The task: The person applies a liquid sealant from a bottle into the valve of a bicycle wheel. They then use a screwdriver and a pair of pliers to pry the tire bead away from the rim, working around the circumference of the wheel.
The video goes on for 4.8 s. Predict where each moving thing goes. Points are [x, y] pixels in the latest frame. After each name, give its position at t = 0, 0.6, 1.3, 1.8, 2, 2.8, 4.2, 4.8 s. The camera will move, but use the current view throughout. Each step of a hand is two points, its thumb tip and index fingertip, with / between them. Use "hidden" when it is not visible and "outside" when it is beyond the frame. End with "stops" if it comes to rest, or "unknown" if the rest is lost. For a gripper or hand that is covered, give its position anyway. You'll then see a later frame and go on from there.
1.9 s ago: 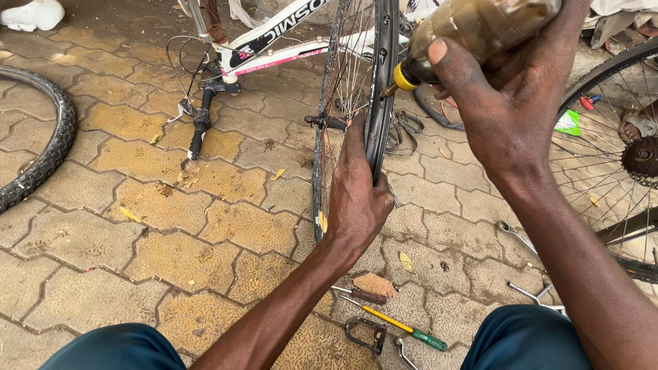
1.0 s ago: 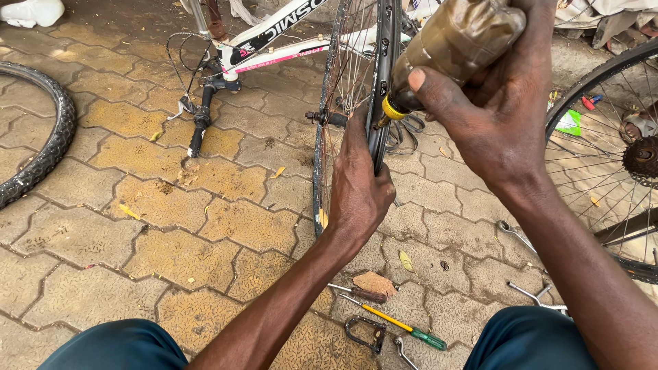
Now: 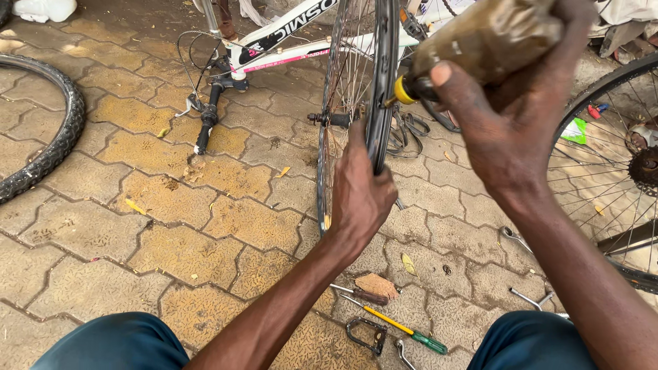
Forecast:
left hand: [377, 161]/[365, 118] [390, 151]/[373, 94] [370, 177]/[366, 118] [388, 163]/[368, 95] [389, 163]/[372, 95] [376, 174]/[358, 121] [375, 156]/[354, 104] [370, 189]/[369, 147]
right hand: [445, 94]/[537, 17] [443, 100]/[529, 24] [454, 96]/[545, 17] [458, 89]/[539, 11] [458, 93]/[537, 18] [454, 93]/[542, 18] [454, 94]/[535, 18] [468, 56]/outside

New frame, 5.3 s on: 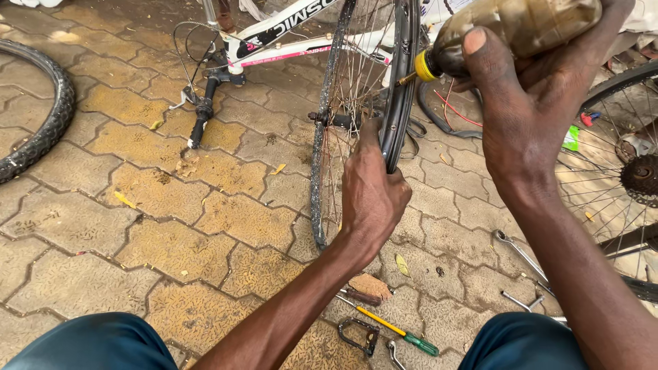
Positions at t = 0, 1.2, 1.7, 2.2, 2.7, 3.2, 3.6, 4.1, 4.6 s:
plastic oil bottle with yellow cap: [510, 28] [513, 29] [493, 42] [497, 39] [499, 38] [500, 37] [502, 36] [510, 38] [514, 35]
left hand: [384, 166]/[373, 118] [393, 163]/[381, 116] [388, 163]/[379, 116] [382, 172]/[366, 116] [396, 165]/[381, 98] [392, 158]/[369, 89] [392, 151]/[369, 88] [386, 176]/[381, 117] [396, 171]/[386, 115]
right hand: [493, 73]/[595, 11] [496, 88]/[593, 16] [469, 99]/[550, 23] [474, 98]/[556, 26] unknown

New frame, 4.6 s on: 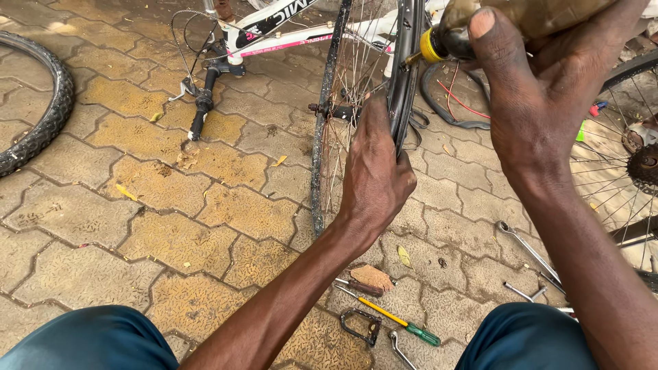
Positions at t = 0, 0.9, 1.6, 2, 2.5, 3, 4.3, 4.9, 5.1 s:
plastic oil bottle with yellow cap: [522, 13] [506, 24] [504, 24] [508, 22] [513, 22] [507, 20] [499, 27] stops
left hand: [399, 160]/[387, 102] [399, 152]/[386, 90] [391, 143]/[369, 82] [386, 156]/[368, 92] [401, 157]/[377, 85] [392, 146]/[372, 79] [377, 164]/[369, 100] [395, 141]/[369, 73] [395, 139]/[371, 70]
right hand: [504, 70]/outside [484, 81]/[562, 8] [484, 82]/[567, 6] [484, 81]/[572, 1] [497, 79]/[589, 2] [495, 80]/[581, 1] [474, 82]/[561, 0] [476, 88]/[562, 8] [473, 88]/[559, 10]

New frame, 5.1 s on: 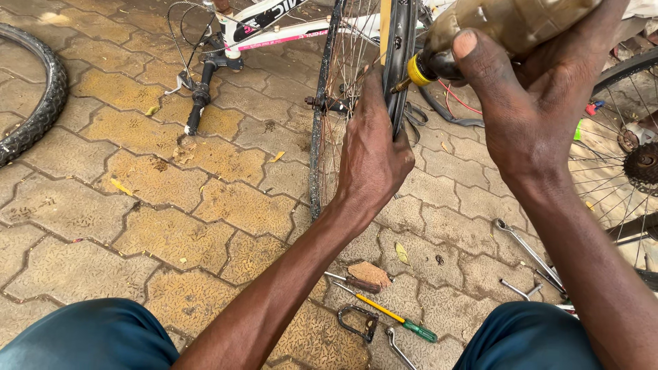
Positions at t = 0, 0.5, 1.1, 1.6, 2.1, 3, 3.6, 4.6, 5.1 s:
plastic oil bottle with yellow cap: [504, 23] [514, 20] [504, 19] [512, 21] [484, 36] [482, 34] [506, 28] [495, 29] [468, 44]
left hand: [396, 138]/[373, 68] [379, 167]/[369, 100] [396, 157]/[370, 82] [392, 150]/[372, 77] [396, 136]/[377, 72] [393, 130]/[376, 67] [380, 167]/[372, 110] [385, 168]/[369, 97] [385, 160]/[365, 89]
right hand: [476, 86]/[565, 9] [479, 81]/[572, 8] [480, 77]/[573, 6] [482, 74]/[571, 3] [461, 82]/[534, 2] [460, 90]/[530, 15] [486, 81]/[560, 13] [476, 78]/[540, 13] [441, 89]/[508, 12]

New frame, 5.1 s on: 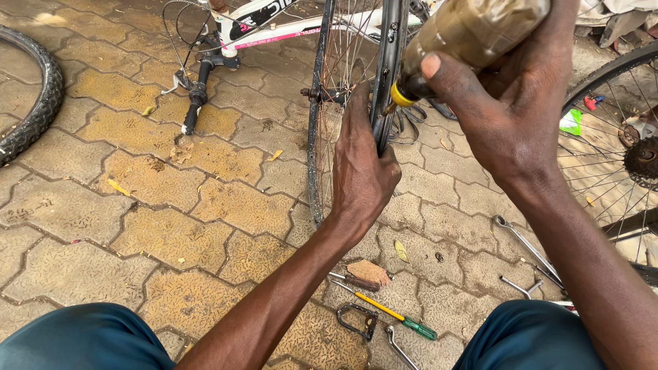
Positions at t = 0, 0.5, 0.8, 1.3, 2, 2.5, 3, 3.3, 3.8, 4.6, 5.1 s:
plastic oil bottle with yellow cap: [469, 34] [465, 36] [462, 36] [474, 33] [476, 32] [470, 33] [473, 35] [476, 24] [497, 16] stops
left hand: [385, 156]/[364, 83] [384, 148]/[358, 76] [385, 145]/[359, 76] [380, 155]/[370, 96] [390, 138]/[382, 78] [386, 135]/[367, 72] [386, 129]/[371, 76] [377, 129]/[364, 73] [384, 143]/[370, 81] [389, 139]/[363, 77] [390, 131]/[368, 76]
right hand: [442, 81]/[511, 0] [441, 92]/[514, 5] [439, 93]/[513, 11] [446, 87]/[533, 8] [449, 89]/[531, 13] [442, 88]/[532, 4] [439, 90]/[528, 14] [452, 91]/[535, 14] [481, 78]/[598, 1] [478, 76]/[586, 5] [477, 73]/[581, 3]

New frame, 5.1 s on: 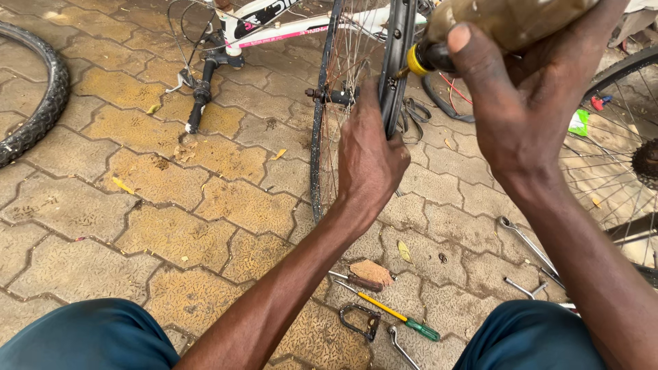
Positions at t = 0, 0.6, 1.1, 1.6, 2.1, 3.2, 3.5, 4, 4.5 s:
plastic oil bottle with yellow cap: [501, 20] [492, 20] [500, 17] [503, 19] [498, 20] [476, 39] [491, 28] [506, 22] [504, 23]
left hand: [393, 131]/[371, 76] [377, 139]/[362, 88] [388, 149]/[371, 72] [393, 149]/[378, 77] [389, 144]/[368, 72] [393, 133]/[364, 68] [372, 159]/[363, 99] [392, 152]/[373, 75] [399, 152]/[375, 76]
right hand: [482, 73]/[587, 2] [464, 72]/[549, 2] [493, 70]/[575, 7] [488, 70]/[567, 9] [480, 72]/[553, 7] [443, 89]/[529, 8] [463, 87]/[542, 6] [491, 71]/[580, 1] [493, 66]/outside

